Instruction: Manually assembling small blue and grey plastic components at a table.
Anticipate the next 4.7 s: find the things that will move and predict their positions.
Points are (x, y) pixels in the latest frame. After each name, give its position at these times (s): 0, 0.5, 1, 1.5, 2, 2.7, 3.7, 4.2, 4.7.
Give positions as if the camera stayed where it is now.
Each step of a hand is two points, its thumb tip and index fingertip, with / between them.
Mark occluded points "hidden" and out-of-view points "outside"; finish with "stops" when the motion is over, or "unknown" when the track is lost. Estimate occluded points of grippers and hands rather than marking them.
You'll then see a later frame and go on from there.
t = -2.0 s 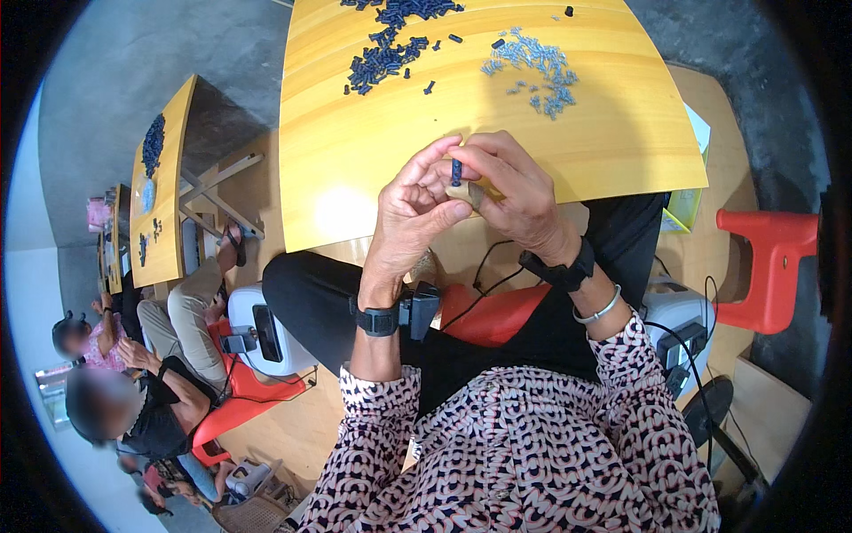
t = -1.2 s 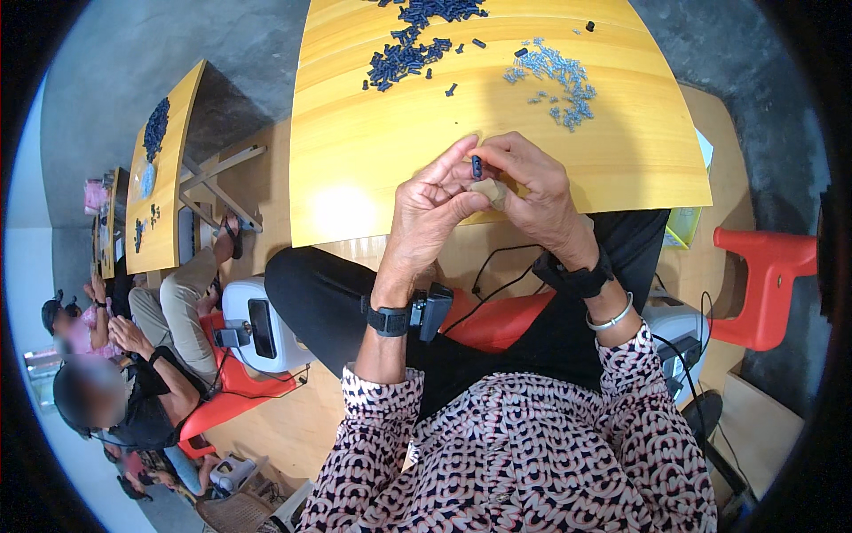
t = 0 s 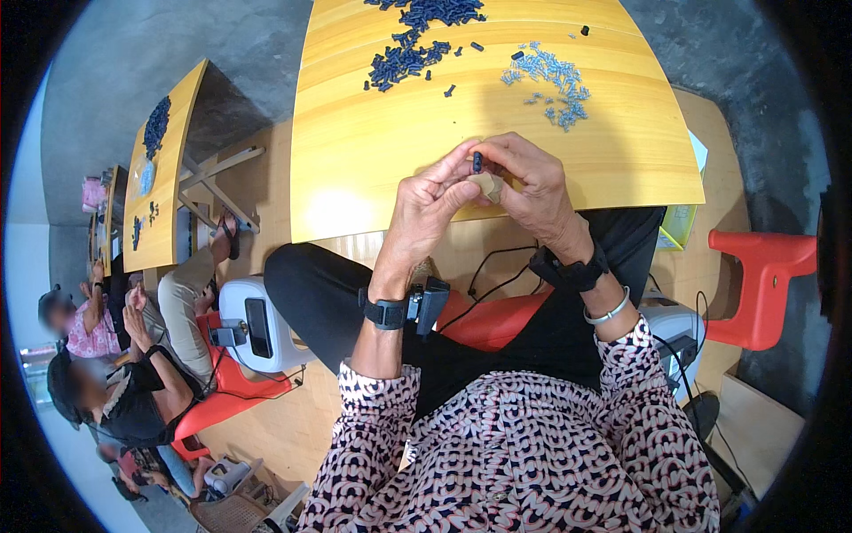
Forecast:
dark blue plastic assembly: (477, 161) (478, 165) (478, 171) (482, 173) (483, 173) (472, 162) (643, 135) hidden hidden
left hand: (480, 185)/(473, 144) (483, 187)/(474, 144) (481, 193)/(472, 151) (482, 195)/(474, 151) (483, 193)/(476, 154) (470, 167)/(474, 140) (439, 157)/(448, 139) (434, 160)/(442, 141) (454, 163)/(468, 147)
right hand: (489, 172)/(480, 150) (491, 175)/(480, 150) (496, 183)/(479, 155) (491, 182)/(480, 158) (495, 181)/(482, 159) (494, 167)/(475, 147) (652, 152)/(656, 137) (736, 173)/(739, 167) (678, 82)/(672, 68)

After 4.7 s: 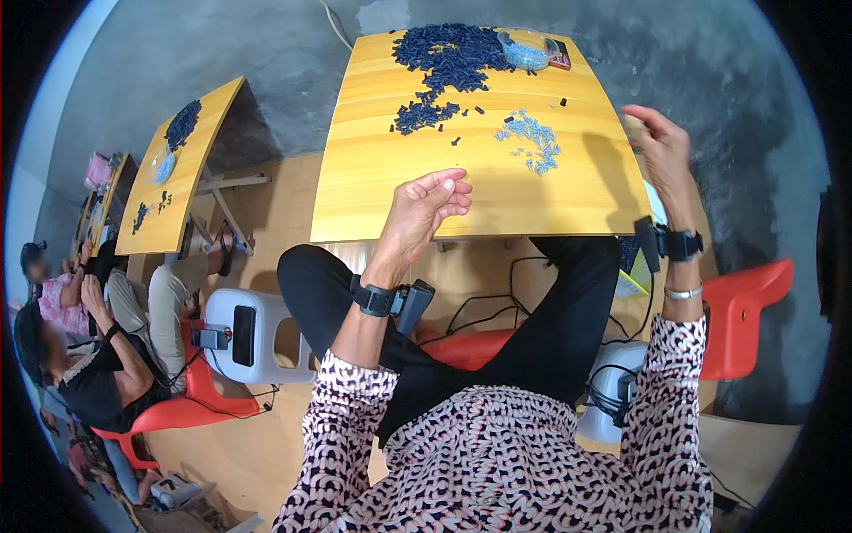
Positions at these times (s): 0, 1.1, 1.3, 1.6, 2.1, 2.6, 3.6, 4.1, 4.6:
dark blue plastic sleeve: (479, 111) (499, 123) (486, 129) (465, 164) (471, 203) (474, 209) (463, 212) (458, 214) hidden
left hand: (451, 182)/(462, 174) (443, 184)/(456, 176) (440, 183)/(451, 173) (443, 179)/(455, 172) (466, 200)/(468, 193) (471, 208)/(481, 196) unknown
right hand: (628, 120)/(624, 111) (506, 119)/(507, 116) (502, 125)/(499, 123) (473, 162)/(472, 161) (484, 198)/(472, 193) (510, 158)/(501, 156) (581, 148)/(574, 146) (558, 146)/(553, 145) (555, 153)/(553, 153)

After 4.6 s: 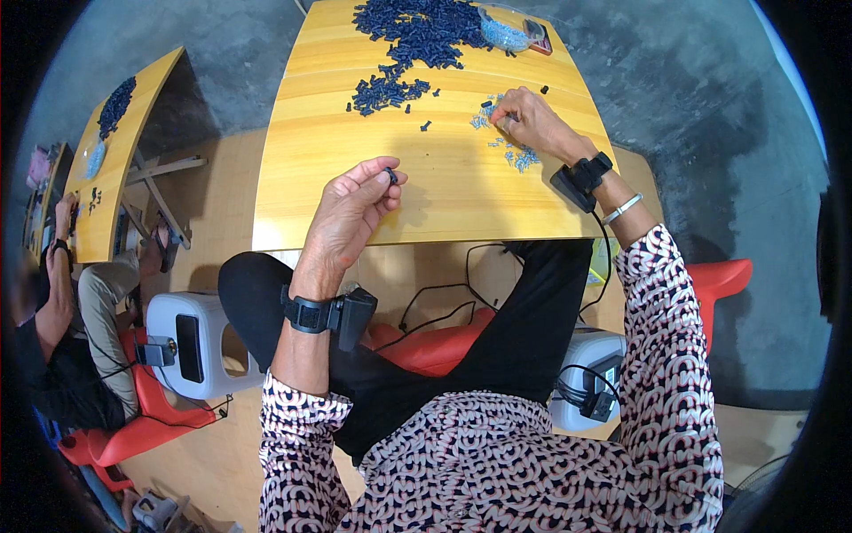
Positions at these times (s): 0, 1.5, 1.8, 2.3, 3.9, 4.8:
dark blue plastic sleeve: hidden (387, 175) (389, 175) (393, 164) stops
right hand: (504, 120)/(501, 121) (496, 120)/(497, 119) (500, 124)/(501, 121) (479, 128)/(469, 127) (410, 168)/(406, 164) (428, 165)/(420, 153)

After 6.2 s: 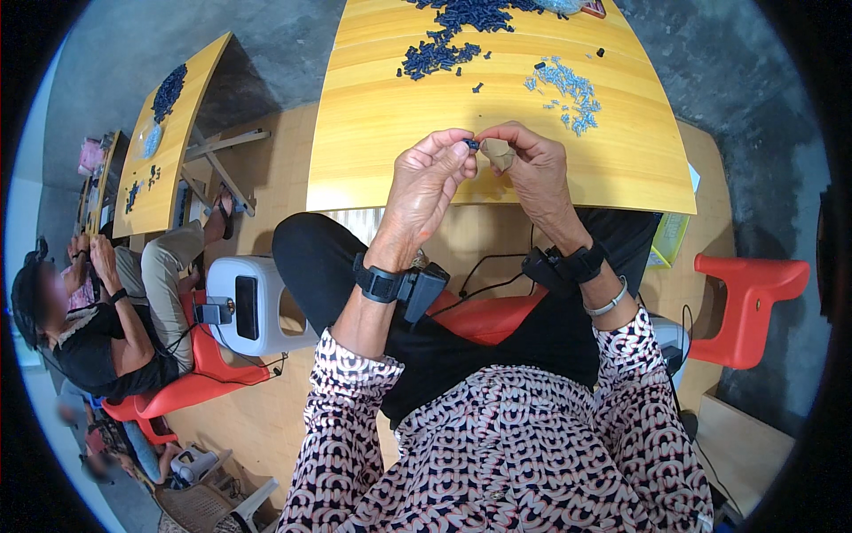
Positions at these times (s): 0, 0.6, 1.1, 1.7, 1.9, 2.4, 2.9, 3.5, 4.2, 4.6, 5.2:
dark blue plastic sleeve: (470, 144) (466, 138) (467, 138) (461, 132) (462, 120) (447, 112) (407, 126) (413, 135) (435, 127) (446, 128) (452, 125)
left hand: (462, 146)/(468, 136) (459, 142)/(463, 129) (464, 140)/(468, 127) (453, 129)/(464, 128) (456, 119)/(464, 112) (436, 113)/(448, 109) (400, 129)/(409, 123) (404, 132)/(414, 128) (425, 128)/(437, 125) (433, 125)/(448, 124) (444, 121)/(455, 114)
right hand: (486, 145)/(480, 138) (491, 150)/(479, 136) (484, 157)/(477, 142) (490, 157)/(483, 142) (484, 138)/(480, 125) (499, 121)/(488, 114) (507, 133)/(495, 128) (556, 129)/(550, 127) (545, 79)/(547, 82) (541, 80)/(549, 85) (490, 116)/(489, 108)

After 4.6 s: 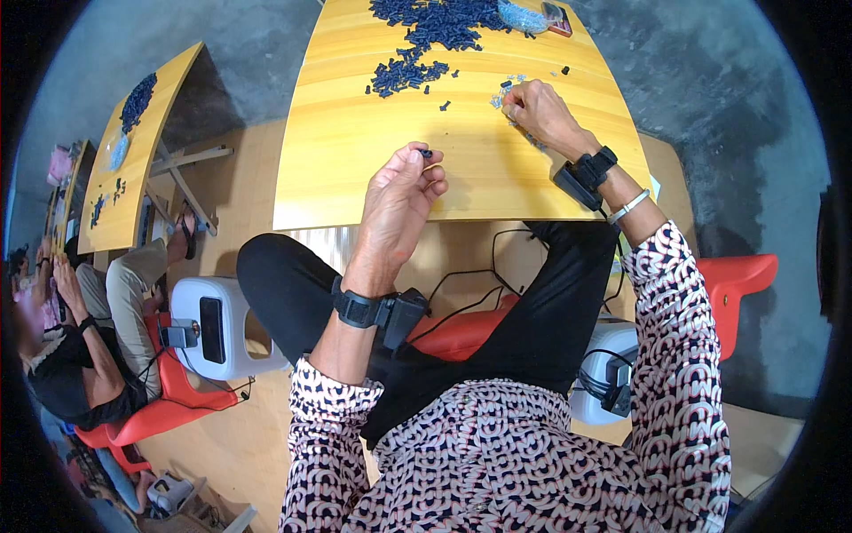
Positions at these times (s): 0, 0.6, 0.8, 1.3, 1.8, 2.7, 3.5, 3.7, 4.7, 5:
dark blue plastic sleeve: (425, 153) (430, 150) (426, 148) (435, 152) (438, 154) (443, 158) (436, 150) stops
small grey plastic insert: hidden (457, 140) (448, 145) (446, 149) (448, 152) stops
left hand: (413, 151)/(426, 150) (423, 147)/(433, 139) (419, 146)/(428, 137) (433, 151)/(440, 138) (438, 155)/(444, 151) (437, 155)/(446, 149) (423, 147)/(431, 138) (429, 149)/(435, 138) stops
right hand: (512, 105)/(520, 110) (467, 143)/(466, 135) (458, 148)/(457, 138) (467, 151)/(460, 133) (466, 159)/(460, 138) (467, 166)/(465, 154) stops

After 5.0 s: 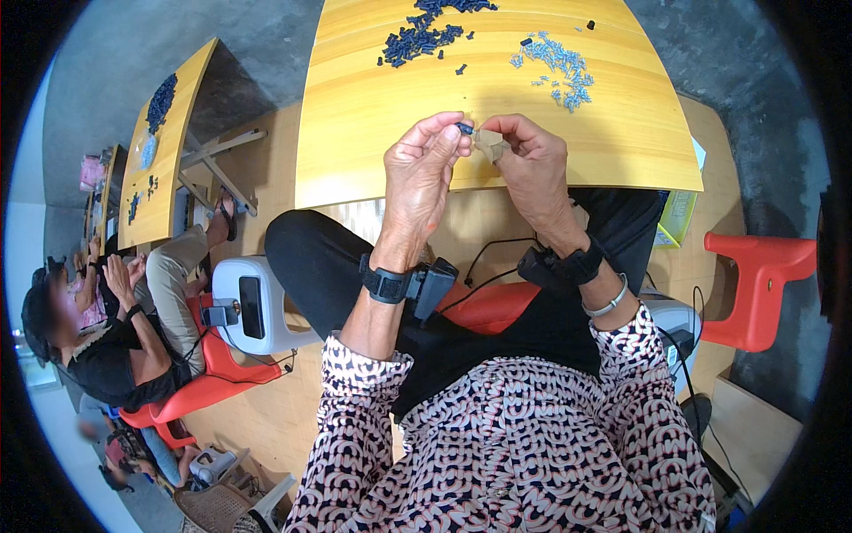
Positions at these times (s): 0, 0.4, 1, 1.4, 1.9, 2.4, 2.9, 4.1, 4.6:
dark blue plastic sleeve: (463, 128) (466, 132) (465, 132) (469, 133) (466, 132) (465, 132) (452, 132) (434, 127) (432, 126)
small grey plastic insert: (474, 133) (474, 136) (475, 136) (477, 137) (474, 134) (473, 136) (460, 134) (439, 129) hidden
small dark blue plastic pin: (461, 69) (461, 69) (461, 69) (461, 69) (461, 69) (461, 69) (461, 69) hidden (435, 94)
left hand: (452, 130)/(457, 113) (456, 134)/(459, 117) (452, 132)/(459, 117) (456, 134)/(462, 121) (451, 135)/(458, 120) (453, 135)/(459, 120) (444, 132)/(449, 120) (426, 127)/(434, 114) (423, 125)/(430, 112)
right hand: (486, 141)/(481, 131) (482, 140)/(477, 134) (489, 137)/(480, 129) (487, 138)/(478, 131) (482, 137)/(474, 131) (482, 136)/(475, 133) (483, 130)/(475, 127) (460, 53)/(459, 54) (455, 95)/(444, 90)

